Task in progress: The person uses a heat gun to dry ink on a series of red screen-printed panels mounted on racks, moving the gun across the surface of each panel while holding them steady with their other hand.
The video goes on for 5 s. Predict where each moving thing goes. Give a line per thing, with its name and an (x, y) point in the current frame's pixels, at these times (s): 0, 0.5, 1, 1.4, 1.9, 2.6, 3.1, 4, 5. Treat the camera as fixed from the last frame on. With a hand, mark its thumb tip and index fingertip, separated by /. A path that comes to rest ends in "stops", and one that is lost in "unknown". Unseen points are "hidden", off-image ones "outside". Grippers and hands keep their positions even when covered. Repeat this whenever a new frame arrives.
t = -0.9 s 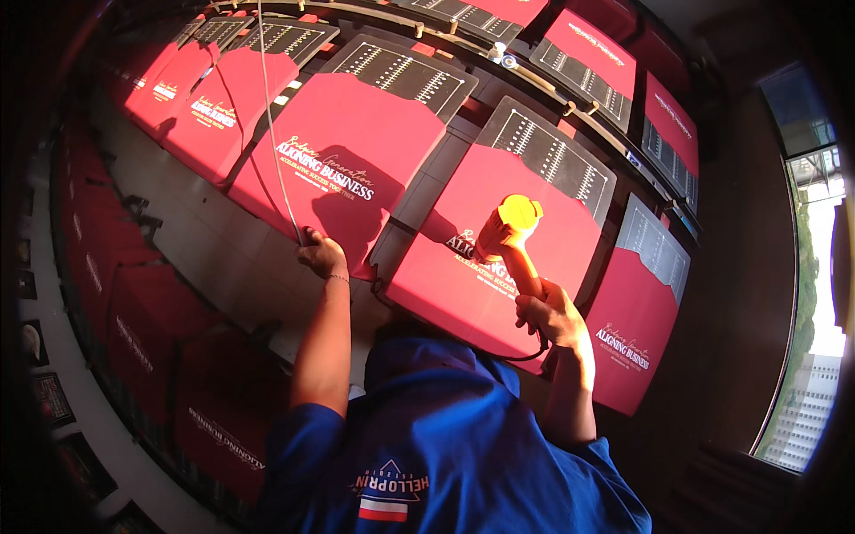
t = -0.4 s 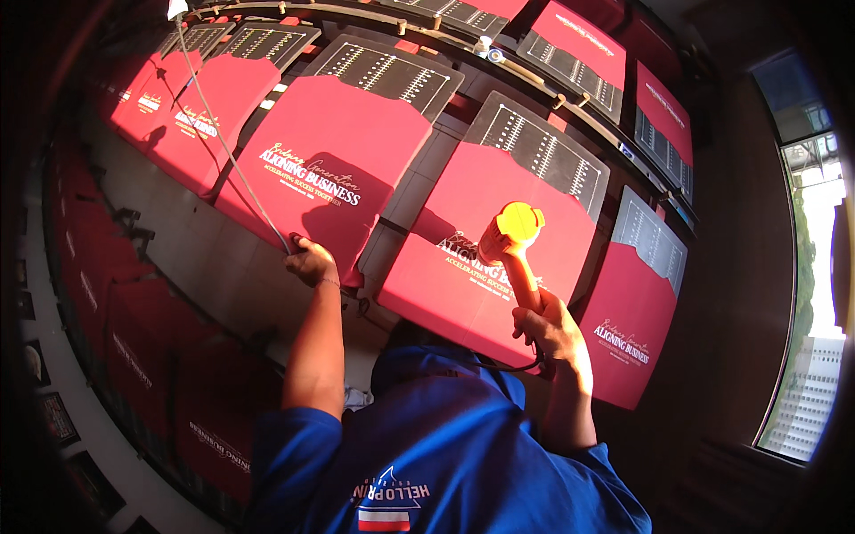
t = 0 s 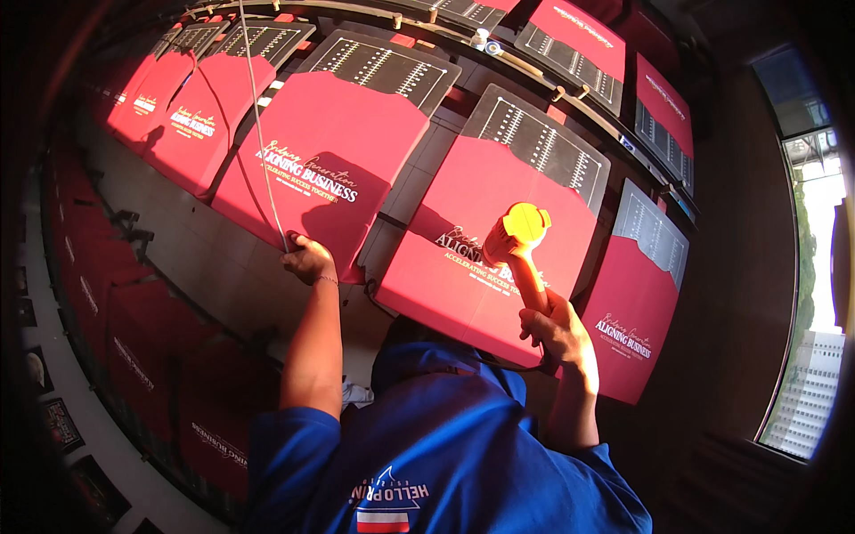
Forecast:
orange heat gun: (518, 243) (528, 248) (535, 255) (546, 259) (551, 263) (564, 272) (571, 278) (588, 287) (597, 293)
power cord with white plug: (258, 127) (228, 134) (235, 129) (248, 118) (211, 139) (243, 116) (206, 136) (220, 125) (225, 119)
right hand: (523, 312)/(523, 310) (529, 319)/(529, 315) (539, 323)/(539, 318) (542, 328)/(540, 320) (546, 331)/(545, 323) (556, 337)/(553, 328) (562, 341)/(559, 335) (573, 344)/(571, 340) (578, 349)/(576, 347)

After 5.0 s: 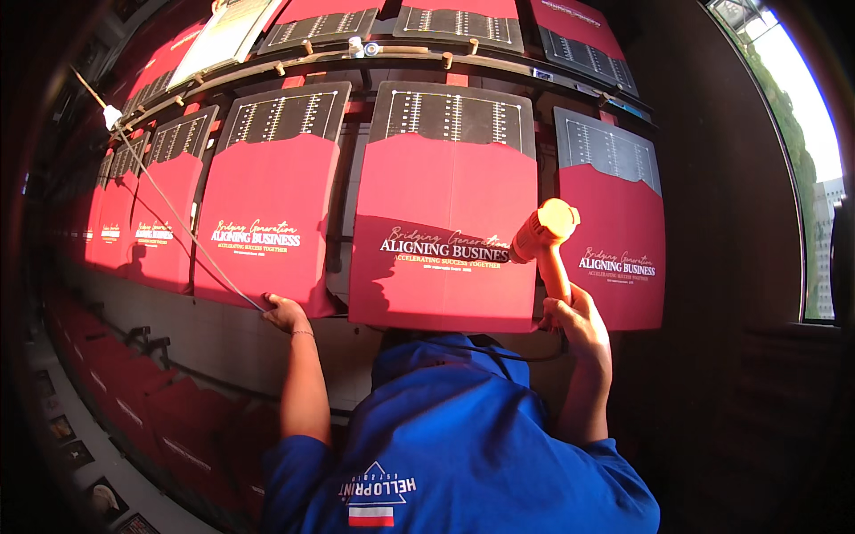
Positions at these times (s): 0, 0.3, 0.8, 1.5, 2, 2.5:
orange heat gun: (548, 236) (553, 238) (491, 258) (470, 251) (436, 245) (444, 245)
right hand: (548, 300)/(548, 299) (545, 301)/(545, 302) (488, 328)/(490, 321) (469, 320)/(472, 316) (446, 317)/(450, 307) (461, 316)/(465, 305)

